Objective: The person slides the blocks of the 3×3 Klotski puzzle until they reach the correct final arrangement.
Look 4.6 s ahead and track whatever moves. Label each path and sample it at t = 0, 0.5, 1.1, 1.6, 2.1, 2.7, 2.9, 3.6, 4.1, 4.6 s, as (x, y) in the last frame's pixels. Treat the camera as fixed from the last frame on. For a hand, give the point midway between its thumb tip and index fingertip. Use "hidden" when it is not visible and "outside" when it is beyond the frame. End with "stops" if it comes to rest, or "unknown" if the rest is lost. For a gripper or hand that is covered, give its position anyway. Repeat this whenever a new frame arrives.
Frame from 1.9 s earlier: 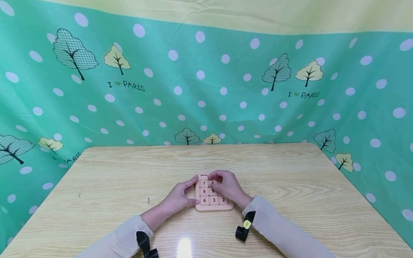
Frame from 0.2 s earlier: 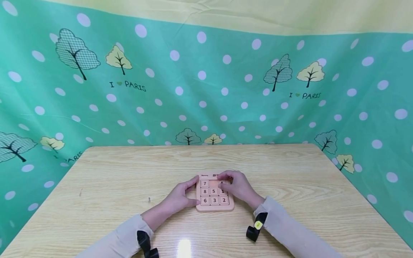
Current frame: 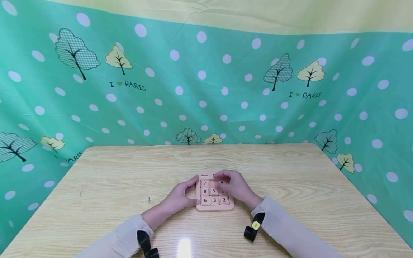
wooden number 7 tile: (205, 183) (205, 183) (205, 183) (205, 183) (205, 183) (205, 183) (205, 183) (209, 183) (213, 183) (213, 182)
right hand: (212, 183) (202, 182) (198, 182) (197, 182) (198, 182) (198, 182) (198, 182) (201, 183) (207, 183) (206, 184)

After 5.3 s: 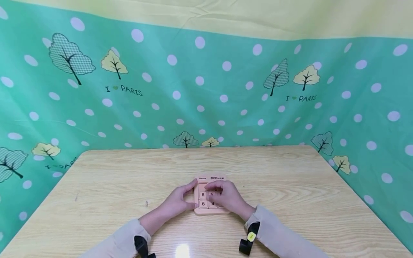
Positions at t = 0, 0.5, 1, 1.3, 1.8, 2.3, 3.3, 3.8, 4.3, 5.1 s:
right hand: (203, 194) (203, 194) (202, 192) (202, 190) (201, 186) (202, 192) (201, 203) (201, 203) (200, 203) (200, 196)

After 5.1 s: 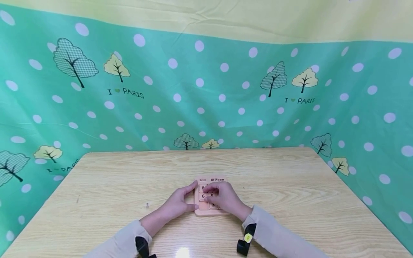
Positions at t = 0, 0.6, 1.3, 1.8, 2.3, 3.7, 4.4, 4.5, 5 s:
wooden number 3 tile: (213, 205) (213, 205) (213, 205) (213, 204) (210, 205) (204, 205) stops
right hand: (201, 197) (211, 203) (217, 207) (215, 206) (212, 206) (222, 205) (226, 206) (225, 205) (221, 205)

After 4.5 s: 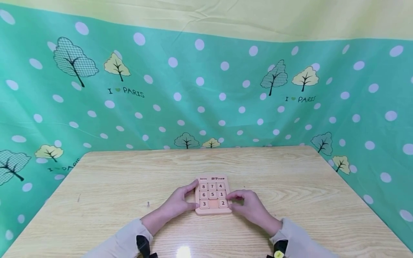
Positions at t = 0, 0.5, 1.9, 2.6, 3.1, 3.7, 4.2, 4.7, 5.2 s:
wooden number 2 tile: (223, 204) (220, 204) (214, 204) stops
wooden number 1 tile: (221, 194) (221, 194) (221, 194) (221, 194) (222, 200) stops
right hand: (225, 204) (222, 204) (222, 196) (223, 196) (224, 200) (224, 202) (221, 192) (218, 188) (217, 187)

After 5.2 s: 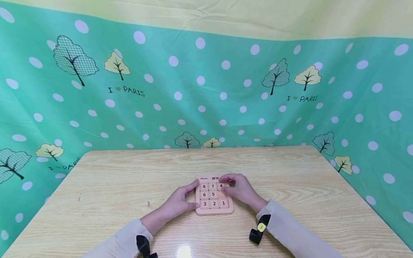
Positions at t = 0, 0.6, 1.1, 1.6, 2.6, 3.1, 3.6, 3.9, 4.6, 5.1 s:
wooden number 4 tile: (221, 186) (221, 186) (222, 186) (222, 191) (222, 194) hidden hidden hidden hidden hidden
right hand: (218, 187) (217, 187) (216, 188) (217, 192) (212, 187) (207, 187) (206, 186) (206, 187) (209, 187) (215, 187)

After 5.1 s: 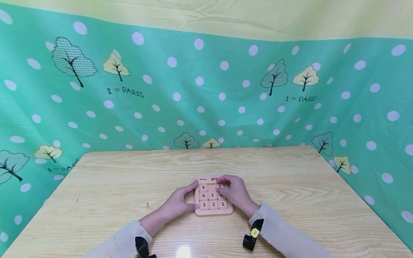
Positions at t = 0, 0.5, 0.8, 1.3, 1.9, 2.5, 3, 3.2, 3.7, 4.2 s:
wooden number 8 tile: (203, 187) (203, 187) (203, 187) (203, 187) (203, 187) (204, 187) (209, 187) (211, 188) (212, 187) hidden
right hand: (214, 188) (215, 188) (209, 187) (200, 187) (196, 187) (196, 187) (201, 187) (204, 187) (205, 187) (202, 194)

